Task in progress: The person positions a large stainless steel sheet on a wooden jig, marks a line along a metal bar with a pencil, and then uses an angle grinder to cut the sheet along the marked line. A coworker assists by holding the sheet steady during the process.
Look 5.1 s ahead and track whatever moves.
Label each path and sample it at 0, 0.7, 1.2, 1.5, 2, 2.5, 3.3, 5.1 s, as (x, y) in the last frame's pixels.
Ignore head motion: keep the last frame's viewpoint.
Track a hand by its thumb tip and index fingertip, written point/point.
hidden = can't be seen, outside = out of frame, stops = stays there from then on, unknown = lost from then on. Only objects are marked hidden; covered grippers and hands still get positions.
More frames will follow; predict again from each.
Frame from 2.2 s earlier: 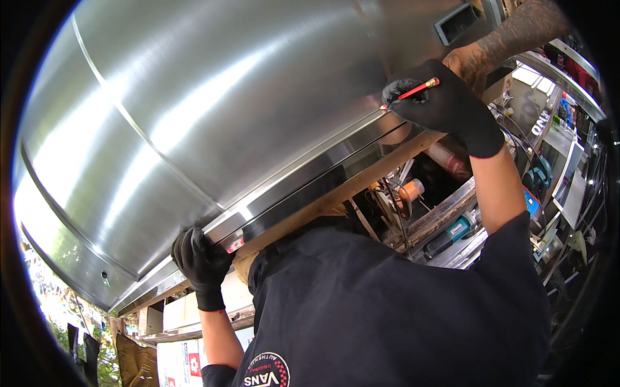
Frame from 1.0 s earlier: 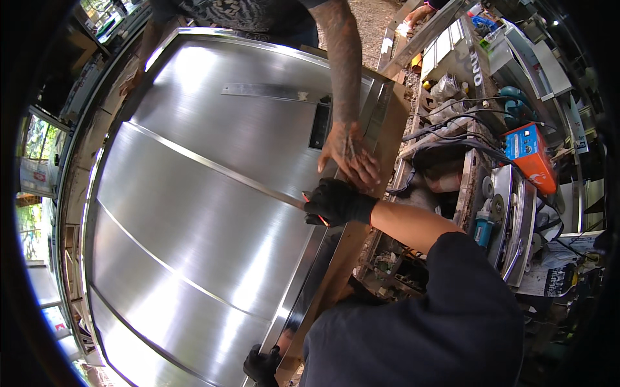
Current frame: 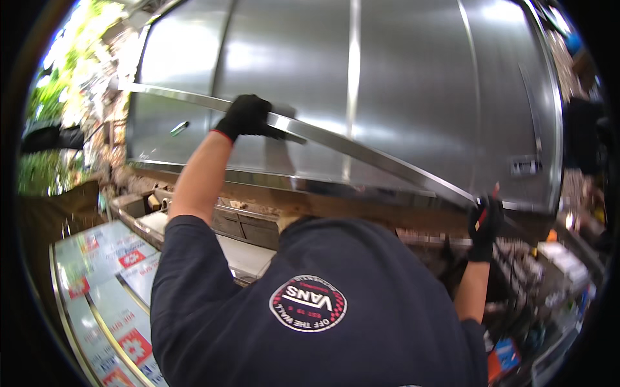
long stainless steel bar: (315, 135) (386, 162) (359, 151) (371, 177) (513, 284) stops
red pencil: (487, 206) (473, 203) (488, 166) (488, 166) (488, 166) (488, 166) hidden hidden
teal angle grinder: (447, 341) (447, 341) (447, 341) (447, 341) (445, 329) (483, 319) (496, 321) (486, 275)
worn brownish grinder disc: hidden hidden (473, 346) (473, 346) (473, 335) (508, 332) (519, 343) (520, 273)
left hand: (279, 137)/(260, 120) (264, 130)/(263, 108) (302, 124)/(294, 108) (348, 147)/(349, 134) (455, 252)/(468, 246) (501, 304)/(495, 310) (463, 321)/(480, 318) (502, 234)/(502, 255)
right hand: (473, 206)/(483, 194) (456, 197)/(481, 189) (454, 185)/(486, 183) (436, 302)/(452, 318) (438, 320)/(441, 335) (469, 317)/(480, 318) (488, 321)/(496, 315) (516, 289)/(519, 286)

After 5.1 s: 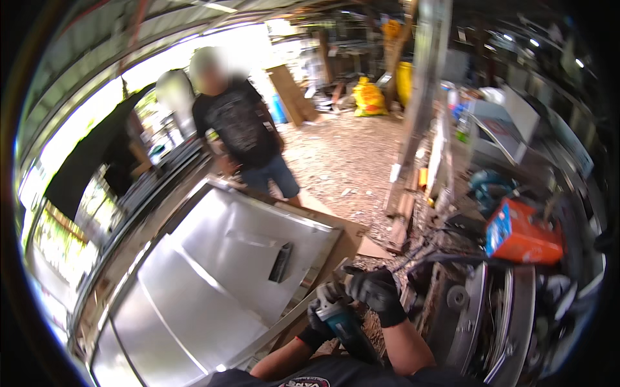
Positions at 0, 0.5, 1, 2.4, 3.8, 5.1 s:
teal angle grinder: (341, 321) (347, 314) (346, 320) (363, 316) (336, 331) (270, 373)
worn brownish grinder disc: (339, 287) (351, 282) (347, 284) hidden hidden hidden
gray grinder disc: hidden hidden hidden hidden (322, 301) (232, 358)
left hand: (313, 300)/(346, 293) (360, 306)/(358, 289) (331, 299)/(351, 286) (364, 282)/(383, 290) (310, 299)/(322, 286) (250, 345)/(263, 342)
right hand: (355, 290)/(351, 288) (365, 282)/(363, 259) (353, 285)/(351, 267) (451, 340)/(451, 333) (321, 290)/(324, 293) (214, 368)/(209, 359)

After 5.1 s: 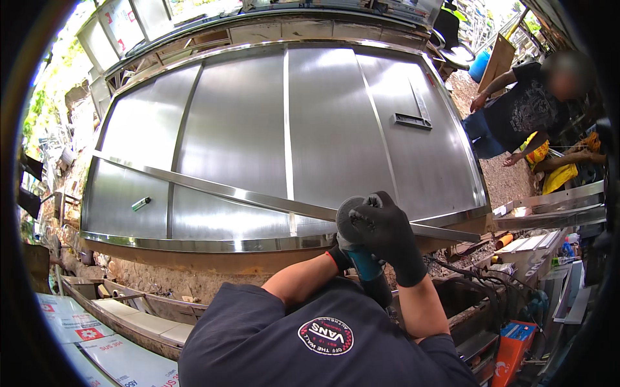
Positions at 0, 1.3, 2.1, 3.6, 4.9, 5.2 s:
gray grinder disc: (356, 219) (367, 221) (361, 221) (375, 218) (373, 216) (372, 212)
left hand: (367, 217)/(383, 228) (379, 223)/(382, 215) (370, 222)/(383, 232) (372, 226)/(381, 238) stops
right hand: (355, 222)/(359, 209) (372, 228)/(374, 226) (367, 218)/(376, 219) (387, 220)/(389, 215) (384, 223)/(387, 217) (383, 208)/(389, 211)

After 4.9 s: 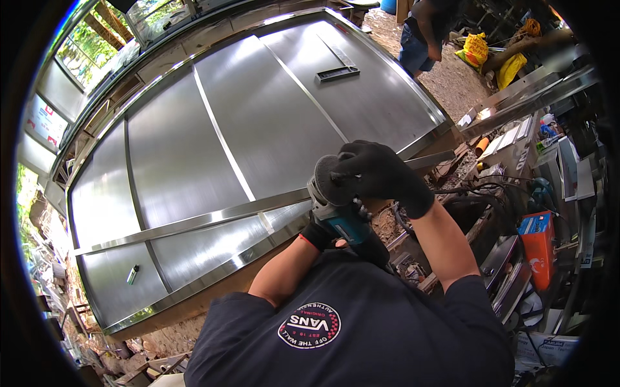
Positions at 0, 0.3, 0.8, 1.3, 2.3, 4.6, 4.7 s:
teal angle grinder: (341, 221) (341, 219) (340, 200) (345, 213) (403, 173) (493, 187) (493, 187)
gray grinder disc: (331, 180) (331, 176) (336, 157) (349, 171) (415, 143) (499, 159) (496, 159)
left hand: (343, 191)/(349, 200) (340, 189)/(350, 195) (302, 174)/(337, 171) (311, 184)/(354, 179) (415, 159)/(413, 153) (490, 216)/(479, 203) (487, 216)/(477, 203)
right hand: (342, 181)/(343, 174) (337, 168)/(345, 168) (355, 241)/(351, 218) (391, 201)/(391, 188) (459, 161)/(473, 130) (500, 181)/(496, 179) (494, 184)/(497, 179)

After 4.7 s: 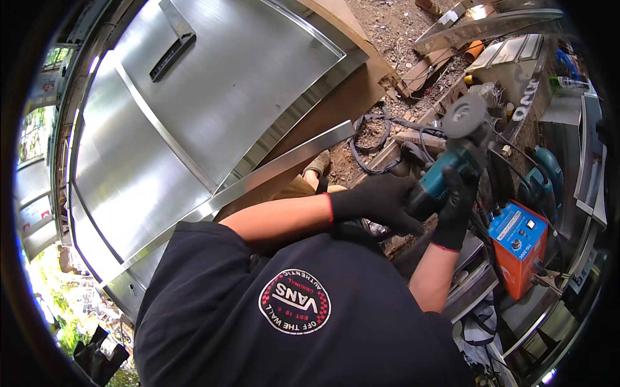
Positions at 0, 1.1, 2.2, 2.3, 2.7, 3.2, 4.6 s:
long stainless steel bar: (208, 209) (204, 202) (199, 201) (191, 201) (262, 169) (250, 174) (236, 176)
teal angle grinder: (446, 172) (411, 150) (408, 153) (410, 154) (395, 147) (390, 155) (385, 155)
gray grinder disc: (464, 116) (368, 138) (368, 137) (371, 138) (356, 130) (356, 139) (350, 132)
left hand: (413, 233)/(414, 192) (323, 143)/(319, 139) (320, 145)/(316, 136) (319, 142)/(315, 134) (311, 147)/(316, 134) (304, 145)/(312, 131) (307, 143)/(313, 131)
right hand: (447, 170)/(463, 149) (413, 171)/(417, 107) (405, 179)/(419, 117) (405, 180)/(422, 122) (394, 171)/(409, 116) (389, 177)/(406, 125) (385, 176)/(401, 129)

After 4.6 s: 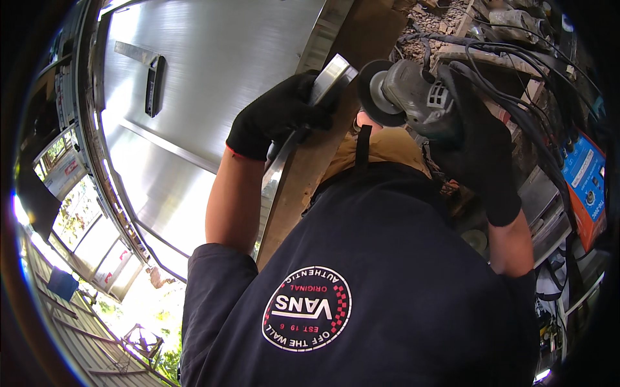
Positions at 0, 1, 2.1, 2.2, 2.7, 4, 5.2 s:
long stainless steel bar: (273, 179) (252, 219) (229, 251) (230, 249) (230, 236) (185, 283) (95, 316)
teal angle grinder: (434, 111) (488, 160) (510, 191) (510, 189) (509, 194) hidden hidden
gray grinder disc: (381, 93) (539, 102) (532, 184) (534, 183) (532, 191) hidden hidden
left hand: (333, 123)/(336, 103) (422, 217)/(419, 165) (241, 238)/(236, 224) (234, 241)/(232, 230) (221, 248)/(219, 243) (184, 320)/(177, 316) (128, 360)/(122, 356)
right hand: (441, 137)/(445, 73) (509, 180)/(487, 115) (496, 190)/(515, 186) (499, 187)/(518, 184) (502, 188)/(525, 198) (256, 38)/(253, 34) unknown

